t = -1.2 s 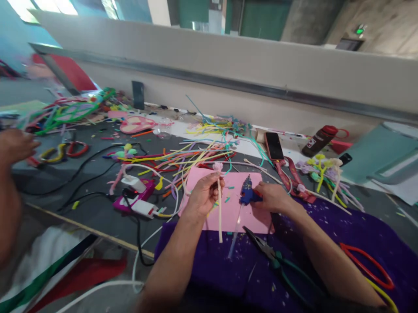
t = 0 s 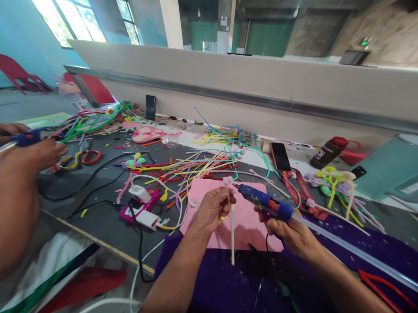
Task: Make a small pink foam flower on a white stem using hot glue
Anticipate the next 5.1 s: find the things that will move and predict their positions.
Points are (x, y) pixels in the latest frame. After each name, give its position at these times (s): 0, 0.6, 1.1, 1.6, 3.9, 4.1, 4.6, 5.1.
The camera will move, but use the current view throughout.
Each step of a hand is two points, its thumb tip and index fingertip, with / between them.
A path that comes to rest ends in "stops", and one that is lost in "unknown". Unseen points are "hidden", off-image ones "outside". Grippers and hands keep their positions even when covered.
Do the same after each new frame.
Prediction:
pink flower on white stem: (231, 209) (232, 209) (232, 210) (230, 211) (228, 210) (226, 207) (232, 216) (244, 224)
blue hot glue gun: (268, 203) (266, 202) (263, 204) (263, 204) (266, 203) (271, 196) (247, 205) (250, 201)
left hand: (230, 190)/(234, 193) (233, 191)/(236, 196) (232, 190)/(234, 196) (232, 191)/(234, 198) (232, 193)/(234, 197) (228, 190)/(230, 194) (238, 196)/(239, 202) (253, 207)/(251, 216)
right hand: (267, 221)/(257, 210) (265, 218)/(257, 216) (263, 221)/(263, 224) (263, 219)/(266, 225) (270, 219)/(275, 232) (267, 212)/(268, 211) (256, 212)/(255, 202) (261, 214)/(256, 212)

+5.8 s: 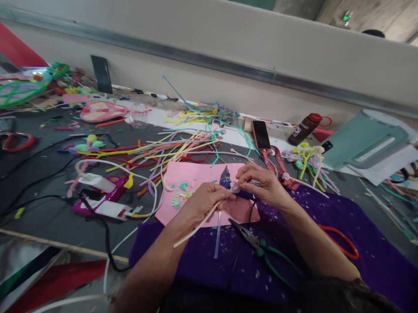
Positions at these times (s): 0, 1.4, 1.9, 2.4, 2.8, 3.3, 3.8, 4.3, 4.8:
pink flower on white stem: (215, 207) (215, 208) (226, 198) (237, 188) (237, 189) (236, 189) (232, 185) (229, 185) (227, 186)
left hand: (230, 192)/(235, 199) (230, 193)/(232, 200) (227, 181)/(231, 183) (224, 181)/(225, 182) (223, 181)/(220, 188) (223, 180)/(222, 177) (217, 177)/(216, 178) (213, 175)/(213, 172) (212, 176)/(214, 175)
right hand: (242, 186)/(239, 187) (239, 188)/(234, 189) (223, 192)/(227, 194) (235, 181)/(238, 186) (234, 182)/(238, 188) (232, 185)/(236, 189) (231, 187)/(234, 192) (229, 189)/(232, 195) (228, 191)/(230, 196)

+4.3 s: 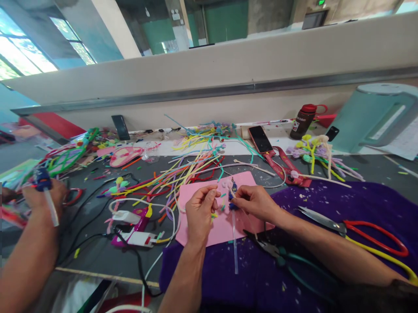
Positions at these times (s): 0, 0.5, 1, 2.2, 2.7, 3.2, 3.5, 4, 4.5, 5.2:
pink flower on white stem: (234, 197) (232, 198) (233, 200) (234, 208) (237, 212) (236, 211) (233, 208) (234, 211) (232, 212) (227, 212)
left hand: (215, 191)/(215, 188) (214, 192)/(217, 191) (221, 195)/(220, 191) (228, 196)/(227, 197) (235, 198)/(234, 200) (237, 199)/(236, 202) (233, 195)/(233, 197) (233, 196)/(235, 201) (235, 199)/(234, 201) (230, 195)/(230, 199)
right hand: (234, 201)/(238, 205) (234, 202)/(238, 207) (233, 205)/(237, 209) (235, 194)/(237, 197) (237, 192)/(237, 194) (237, 191)/(238, 196) (238, 190)/(239, 196) (235, 194)/(236, 196) (235, 195)/(238, 197) (242, 184)/(243, 188)

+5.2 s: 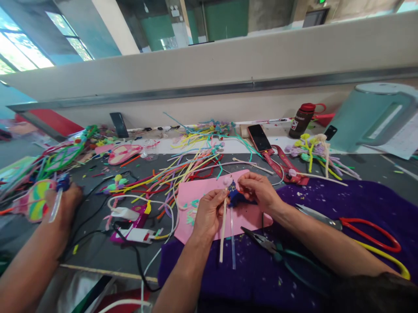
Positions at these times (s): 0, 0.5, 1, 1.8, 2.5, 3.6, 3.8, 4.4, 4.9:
pink flower on white stem: (225, 209) (224, 209) (228, 211) (229, 210) (226, 210) (233, 203) (232, 204) stops
left hand: (228, 192)/(229, 196) (227, 192)/(228, 197) (231, 195)/(232, 199) (233, 196)/(233, 199) (228, 193)/(232, 196) (227, 192)/(231, 188) stops
right hand: (240, 182)/(241, 185) (240, 186)/(240, 185) (238, 190)/(242, 182) (237, 189)/(240, 183) (244, 177)/(243, 177) (229, 197)/(234, 202) (228, 198)/(234, 203) (227, 202)/(231, 207) (228, 201)/(232, 207)

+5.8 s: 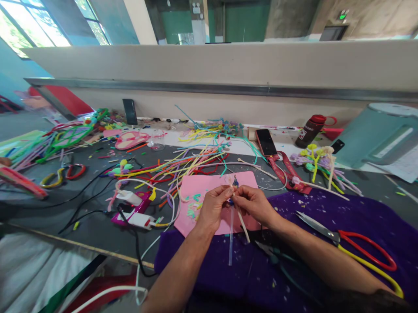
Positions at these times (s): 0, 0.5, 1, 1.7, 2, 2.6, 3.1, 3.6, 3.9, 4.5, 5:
pink flower on white stem: (236, 204) (239, 209) (211, 196) (202, 192) (204, 189) (187, 187) (200, 188) (207, 191) (212, 195) (218, 196) (217, 196)
blue hot glue gun: (234, 193) (234, 193) (234, 193) (234, 193) (235, 195) (242, 188) (256, 171) (257, 171) (250, 182) (248, 185) (247, 185)
left hand: (235, 191)/(236, 190) (234, 191)/(235, 191) (214, 182)/(210, 189) (201, 177)/(205, 177) (199, 178)/(205, 175) (182, 175)/(187, 173) (198, 177)/(203, 175) (204, 180)/(209, 177) (206, 180)/(212, 179) (213, 183)/(219, 183) (213, 183)/(219, 183)
right hand: (232, 197)/(237, 202) (235, 199)/(236, 205) (240, 193)/(240, 197) (247, 189)/(245, 191) (244, 202)/(243, 193) (249, 195)/(244, 187) (259, 177)/(256, 177) (260, 187)/(251, 184) (252, 200)/(242, 198) (249, 201)/(248, 209) (247, 201)/(249, 210)

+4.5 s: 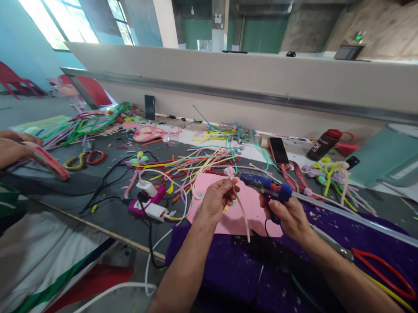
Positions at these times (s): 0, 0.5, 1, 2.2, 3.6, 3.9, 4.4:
pink flower on white stem: (236, 195) (236, 195) (235, 195) (235, 195) (223, 189) stops
blue hot glue gun: (268, 187) (266, 188) (265, 187) (267, 184) (269, 186) (253, 201) (250, 206)
left hand: (233, 182)/(237, 182) (233, 181)/(237, 183) (233, 181)/(236, 182) (237, 184)/(238, 184) (222, 179)/(226, 178) stops
right hand: (269, 203)/(266, 211) (267, 203)/(266, 212) (265, 203)/(265, 210) (268, 199)/(264, 206) (271, 202)/(267, 189) (260, 211)/(258, 200) (237, 192)/(235, 192)

